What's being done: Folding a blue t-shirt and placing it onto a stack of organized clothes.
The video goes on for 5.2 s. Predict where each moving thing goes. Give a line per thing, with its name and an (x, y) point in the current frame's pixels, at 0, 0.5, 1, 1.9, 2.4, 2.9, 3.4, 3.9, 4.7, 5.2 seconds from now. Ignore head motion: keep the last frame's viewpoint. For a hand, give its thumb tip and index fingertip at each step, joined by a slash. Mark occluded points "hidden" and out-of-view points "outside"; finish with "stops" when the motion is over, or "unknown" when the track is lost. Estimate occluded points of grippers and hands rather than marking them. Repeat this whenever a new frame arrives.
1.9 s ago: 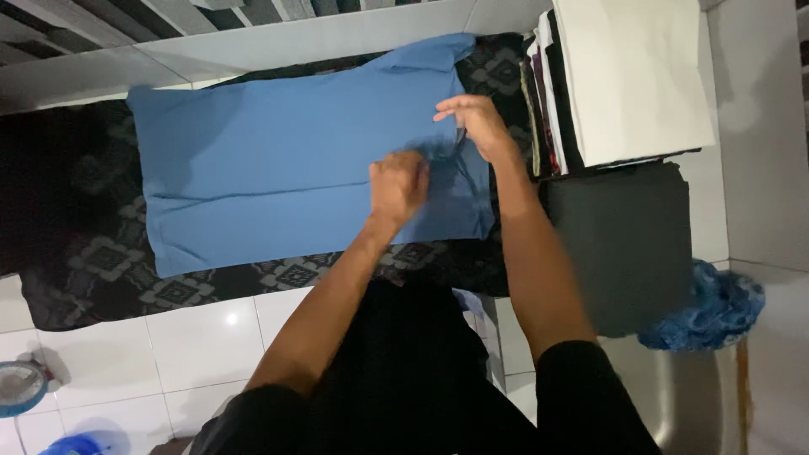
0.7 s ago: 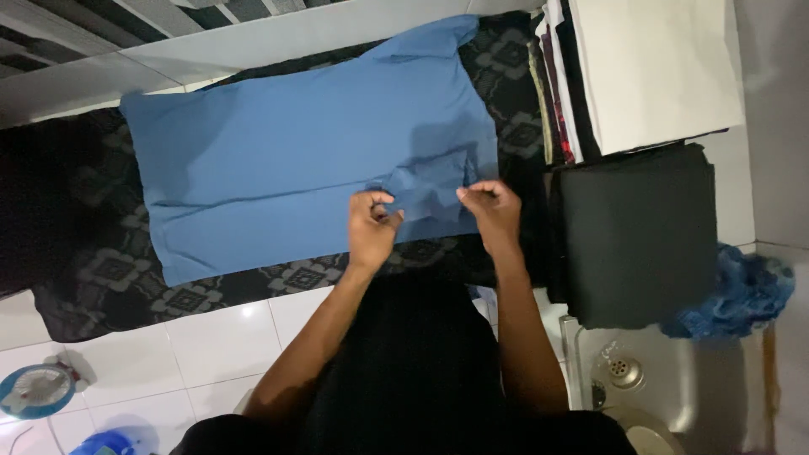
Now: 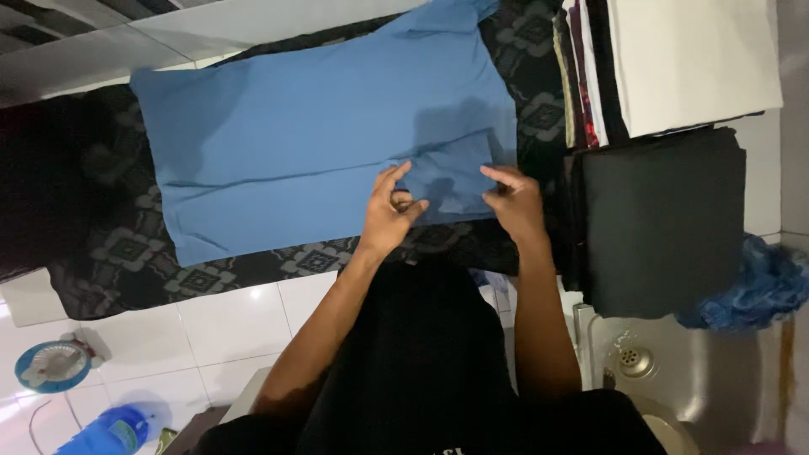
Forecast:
blue t-shirt: (329, 142) (330, 145) (330, 144) (325, 150) (329, 150) (327, 150) (317, 148) (311, 157) (303, 155) (290, 148)
left hand: (422, 201)/(407, 165) (416, 202)/(403, 161) (410, 204)/(408, 167) (428, 209)/(413, 163) (430, 207)/(415, 164) (400, 207)/(382, 172) (222, 215)/(184, 191) (178, 177)/(138, 163) (132, 101)/(118, 92) (93, 96)/(99, 96)
right hand: (483, 199)/(481, 169) (474, 191)/(481, 151) (465, 172)/(475, 136) (427, 194)/(427, 165) (449, 194)/(454, 163) (404, 189)/(413, 155) (403, 186)/(408, 153) (402, 187)/(401, 159) (423, 47)/(457, 20) (432, 18)/(440, 11)

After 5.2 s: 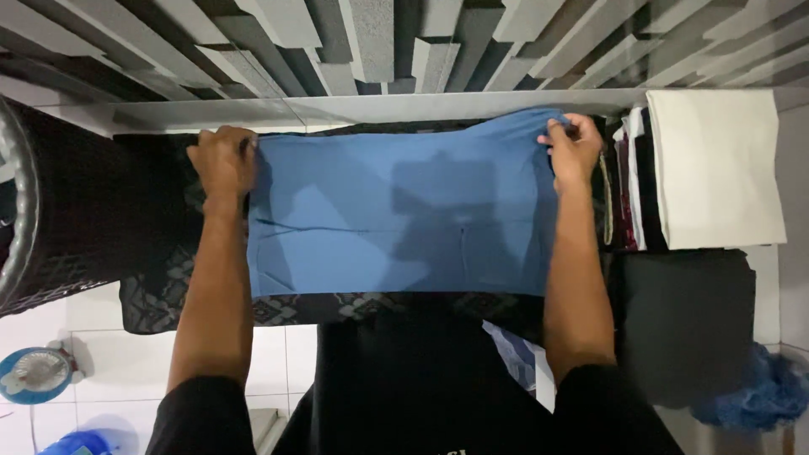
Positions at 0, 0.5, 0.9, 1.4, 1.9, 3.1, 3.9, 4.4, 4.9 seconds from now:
blue t-shirt: (402, 211) (402, 232) (404, 246) (398, 256) (400, 252) (391, 246) (395, 245) (381, 247) (378, 246)
left hand: (248, 139)/(253, 139) (245, 214)/(244, 205) (269, 242)/(255, 238) (254, 261)/(237, 255) (257, 245)/(233, 239) (308, 227)/(291, 202) (271, 261)/(244, 255) (243, 265)/(231, 258) (240, 270)/(226, 260)
right hand: (552, 123)/(560, 118) (578, 221)/(594, 214) (535, 264)/(561, 254) (539, 284)/(559, 274) (551, 227)/(575, 219) (529, 200)/(546, 192) (387, 261)/(383, 251) (352, 264)/(351, 265) (346, 261)/(345, 267)

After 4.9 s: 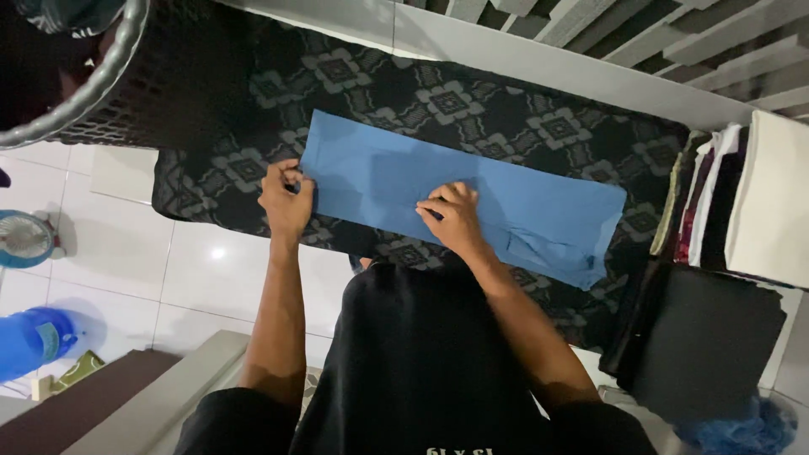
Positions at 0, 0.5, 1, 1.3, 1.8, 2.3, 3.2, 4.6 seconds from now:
left hand: (305, 180)/(295, 165) (304, 172)/(295, 163) (312, 175)/(308, 164) (400, 200)/(377, 146) (425, 212)/(405, 142) (439, 192)/(403, 140) (450, 200)/(444, 161) (445, 201)/(442, 167)
right hand: (421, 205)/(419, 210) (414, 208)/(431, 163) (407, 206)/(428, 160) (408, 209)/(431, 159) (503, 214)/(533, 193) (608, 215)/(634, 193) (614, 214)/(614, 205) (520, 226)/(539, 201)

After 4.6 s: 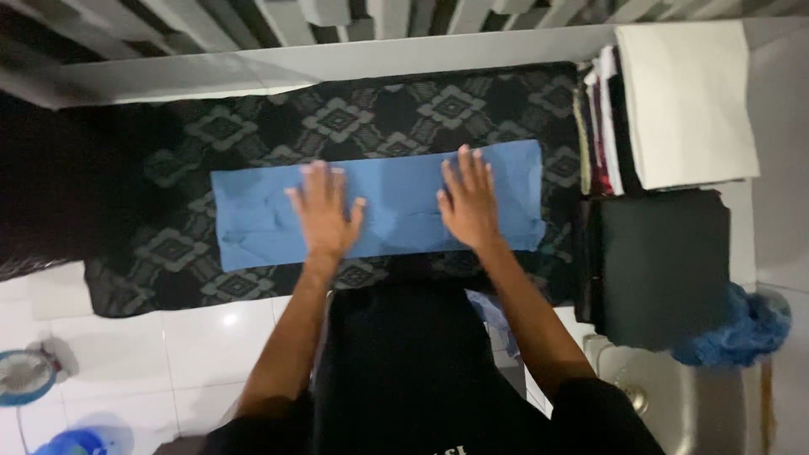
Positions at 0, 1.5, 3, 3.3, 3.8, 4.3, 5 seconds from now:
blue t-shirt: (379, 206) (392, 201) (399, 211) (403, 209) (393, 201) stops
left hand: (360, 199)/(342, 169) (497, 252)/(507, 228) (469, 278)/(471, 281) (467, 251)/(471, 245) (461, 192)/(470, 175) (455, 213)/(466, 173) (458, 200)/(464, 174)
right hand: (439, 192)/(445, 162) (523, 262)/(516, 250) (540, 290)/(538, 299) (541, 249)/(526, 236) (509, 198)/(508, 168) (520, 209)/(519, 160) (515, 196)/(519, 165)

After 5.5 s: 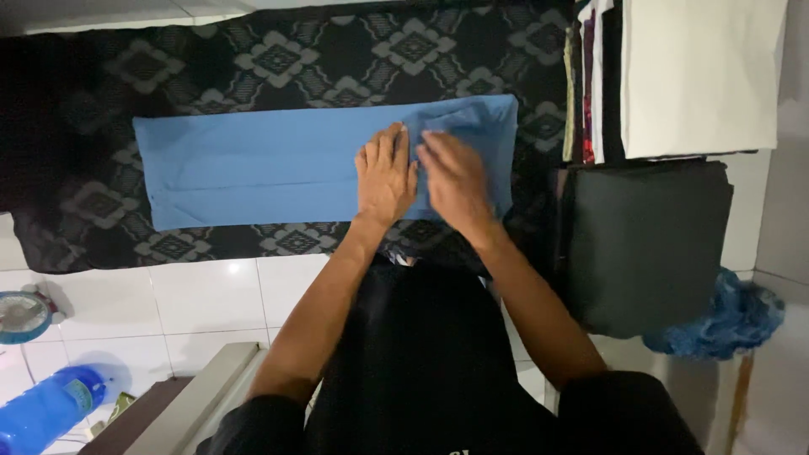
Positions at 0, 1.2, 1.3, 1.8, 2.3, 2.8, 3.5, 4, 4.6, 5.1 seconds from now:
blue t-shirt: (326, 164) (340, 159) (341, 158) (342, 169) (317, 165) (293, 159) (346, 164) (350, 163) (357, 170) (349, 165)
left hand: (414, 165)/(405, 131) (388, 179)/(374, 145) (379, 177)/(365, 143) (352, 176)/(332, 146) (177, 177)/(133, 168) (164, 172)/(143, 158) (238, 170)/(237, 144) (267, 171)/(246, 134) (276, 169)/(238, 120) (288, 178)/(275, 139)
right hand: (426, 164)/(415, 149) (526, 151)/(520, 126) (520, 145)/(516, 123) (419, 162)/(421, 132) (409, 147)/(416, 118) (235, 161)/(235, 155) (351, 147)/(359, 144) (343, 160)/(358, 139) (352, 171)/(369, 150) (344, 176)/(358, 146)

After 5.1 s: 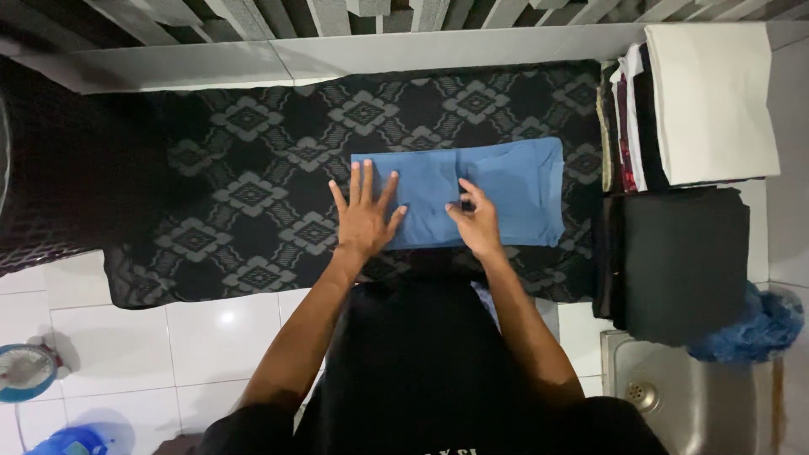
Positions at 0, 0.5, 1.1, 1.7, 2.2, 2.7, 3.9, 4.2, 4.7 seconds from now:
blue t-shirt: (458, 197) (460, 196) (460, 198) (462, 196) (460, 192) (464, 196) (505, 187) (515, 189) (519, 192)
left hand: (404, 209)/(395, 174) (407, 213)/(412, 176) (395, 203)/(387, 171) (375, 180)/(354, 148) (378, 220)/(365, 188) (371, 195)/(362, 192) (449, 199)/(442, 184) (490, 226)/(484, 189) (496, 231)/(503, 192)
right hand: (448, 207)/(460, 180) (400, 191)/(399, 163) (393, 195)/(397, 166) (412, 203)/(426, 169) (413, 201)/(421, 173) (379, 210)/(387, 177) (477, 176)/(475, 172) (548, 184)/(561, 173) (552, 204)/(572, 175)

